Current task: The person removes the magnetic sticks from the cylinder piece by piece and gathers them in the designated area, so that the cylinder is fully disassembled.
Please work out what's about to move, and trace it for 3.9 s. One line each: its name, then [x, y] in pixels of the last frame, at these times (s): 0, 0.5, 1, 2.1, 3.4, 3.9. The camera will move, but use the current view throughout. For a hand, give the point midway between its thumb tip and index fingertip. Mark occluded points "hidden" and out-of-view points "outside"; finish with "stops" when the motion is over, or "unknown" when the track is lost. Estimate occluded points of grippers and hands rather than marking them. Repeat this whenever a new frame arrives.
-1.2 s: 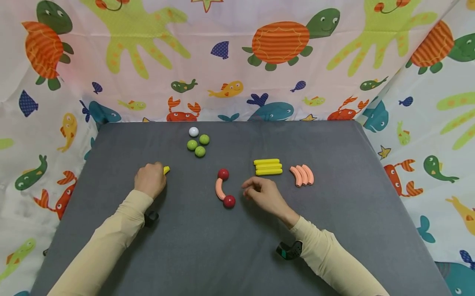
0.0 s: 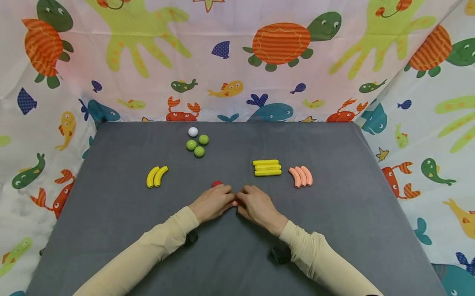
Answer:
red ball: [242, 195] [245, 189] [218, 163] [211, 151] stops
red ball: [217, 186] [218, 186] [219, 187] [221, 191] hidden [230, 190]
curved pink magnetic stick: [228, 201] [228, 201] [228, 201] [232, 200] [237, 182] hidden
left hand: [236, 205] [242, 196] [222, 164] [225, 191] [235, 184] unknown
right hand: [240, 203] [246, 186] [249, 184] [241, 199] [248, 177] unknown

